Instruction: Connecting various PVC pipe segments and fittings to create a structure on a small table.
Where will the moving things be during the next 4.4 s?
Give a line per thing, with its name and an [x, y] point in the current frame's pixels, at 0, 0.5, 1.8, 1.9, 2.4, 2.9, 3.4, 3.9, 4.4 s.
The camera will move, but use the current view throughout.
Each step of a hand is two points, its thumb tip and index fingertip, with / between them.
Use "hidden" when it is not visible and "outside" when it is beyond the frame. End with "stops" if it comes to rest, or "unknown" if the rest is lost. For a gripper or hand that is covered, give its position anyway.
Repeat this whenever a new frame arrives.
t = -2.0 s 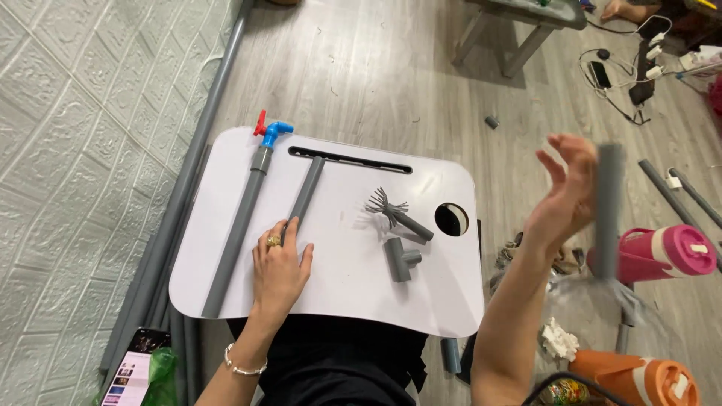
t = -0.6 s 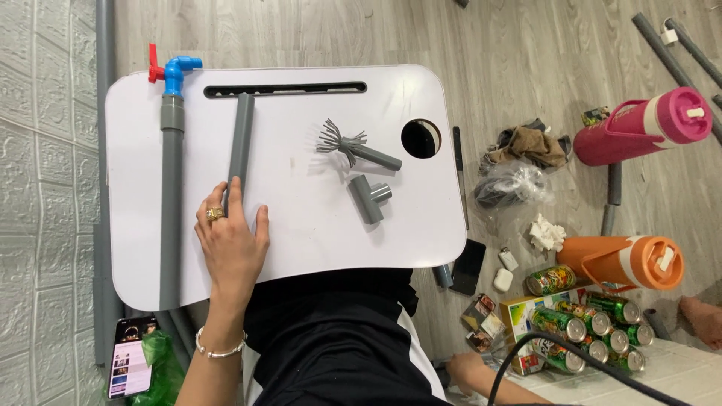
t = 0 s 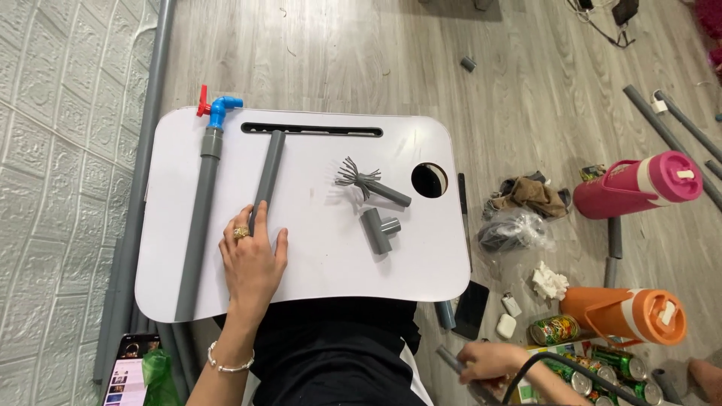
gray pipe with long splayed prongs: [457, 364] [470, 144] [425, 119] [418, 126] [415, 111] [385, 157] [395, 147] [393, 134] [397, 138]
left hand: [283, 234]/[262, 206] [286, 231]/[267, 205] [286, 231]/[271, 207] [286, 231]/[272, 207] [286, 230]/[274, 211] stops
right hand: [470, 383]/[474, 381] [480, 183]/[468, 151] [435, 131]/[441, 114] [425, 130]/[449, 94] [410, 148]/[414, 110] [447, 146]/[429, 162] [463, 129]/[452, 102] [461, 137]/[418, 111] [430, 146]/[414, 120]

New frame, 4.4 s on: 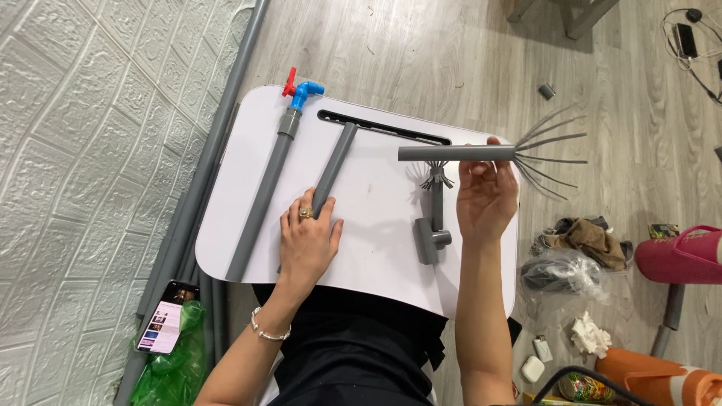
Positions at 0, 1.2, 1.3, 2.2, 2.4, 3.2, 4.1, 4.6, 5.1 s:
gray pipe with long splayed prongs: [472, 153] [441, 173] [459, 159] [474, 153] [479, 161] [484, 158] [425, 176] [430, 185] [425, 184]
plain gray PVC pipe: [325, 185] [325, 185] [325, 185] [325, 185] [325, 185] [325, 185] [325, 185] [336, 157] [471, 161]
left hand: [340, 221]/[332, 201] [340, 220]/[332, 201] [340, 220]/[332, 201] [341, 218]/[334, 198] [331, 200]/[323, 174] outside [416, 299]/[412, 277] [336, 208]/[323, 181] [389, 252]/[393, 228]
right hand: [505, 167]/[493, 139] [508, 158]/[482, 130] [515, 162]/[500, 129] [458, 170]/[483, 131] [469, 169]/[475, 142] [491, 167]/[483, 135] [447, 170]/[446, 152] [417, 172]/[416, 161] [476, 169]/[476, 132]

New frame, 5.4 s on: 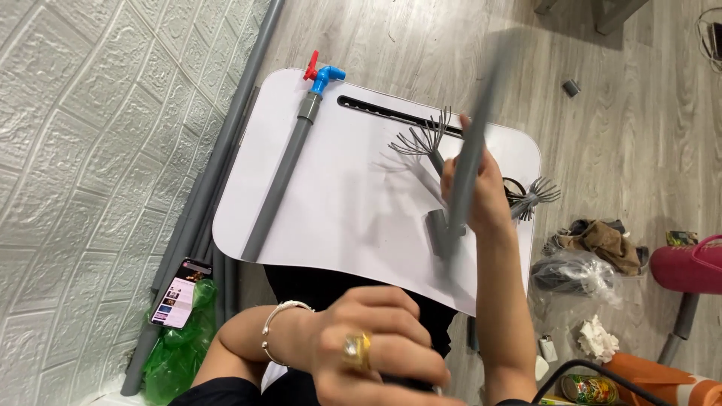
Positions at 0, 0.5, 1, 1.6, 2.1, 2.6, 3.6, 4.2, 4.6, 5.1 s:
gray pipe with long splayed prongs: [443, 171] [443, 171] [451, 190] [447, 135] [507, 171] [509, 179] [478, 180] stops
plain gray PVC pipe: [470, 156] [380, 179] [542, 165] [581, 177] [626, 187] [591, 188] [467, 167] [511, 92] [543, 79] [477, 181]
left hand: [430, 384]/[436, 395] outside [449, 187]/[459, 180] [446, 136]/[453, 129] [512, 194]/[509, 190] [507, 211]/[519, 196] [371, 130]/[375, 125] stops
right hand: [461, 152]/[465, 118] [392, 193]/[389, 150] [554, 173]/[530, 148] [593, 186]/[590, 156] [626, 205]/[621, 169] [597, 197]/[599, 168] [465, 157]/[445, 144] [540, 125]/[522, 114] [555, 160]/[541, 152] [494, 202]/[538, 166]

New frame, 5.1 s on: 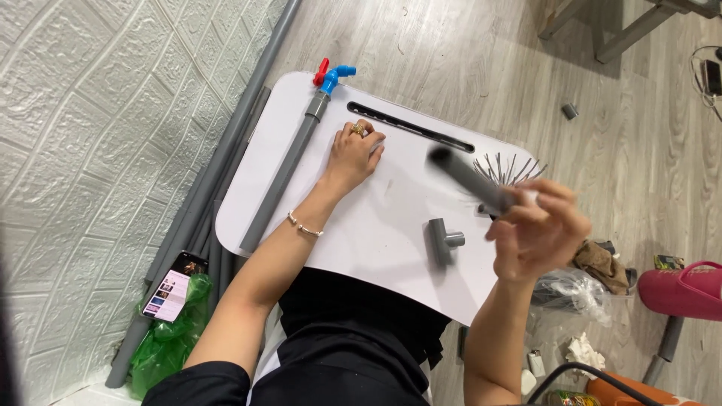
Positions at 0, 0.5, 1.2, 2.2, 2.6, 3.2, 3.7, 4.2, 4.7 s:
plain gray PVC pipe: [491, 195] [455, 205] [567, 131] [468, 180] [489, 209] [508, 158] [587, 124] [442, 191] [516, 166]
right hand: [502, 216]/[547, 184] [427, 207]/[442, 183] [519, 162]/[605, 151] [487, 169]/[462, 140] [445, 210]/[467, 163] [536, 146]/[503, 143] [543, 165]/[529, 169] [435, 219]/[445, 151] [595, 170]/[510, 112]

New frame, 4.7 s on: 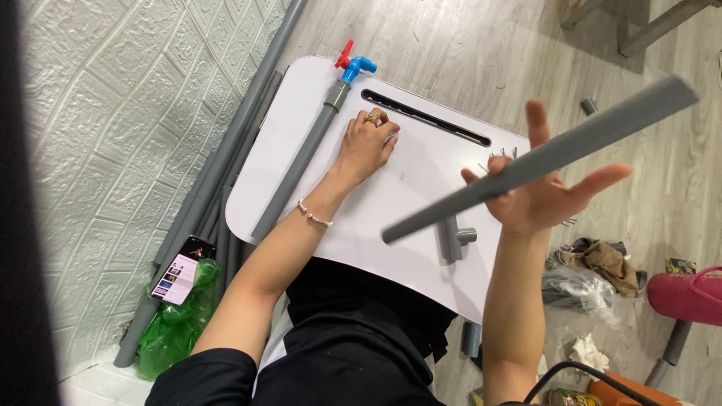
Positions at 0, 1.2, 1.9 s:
plain gray PVC pipe: [535, 165] [523, 180] [525, 127]
right hand: [617, 172]/[532, 108] [606, 176]/[568, 178] [578, 171]/[525, 118]

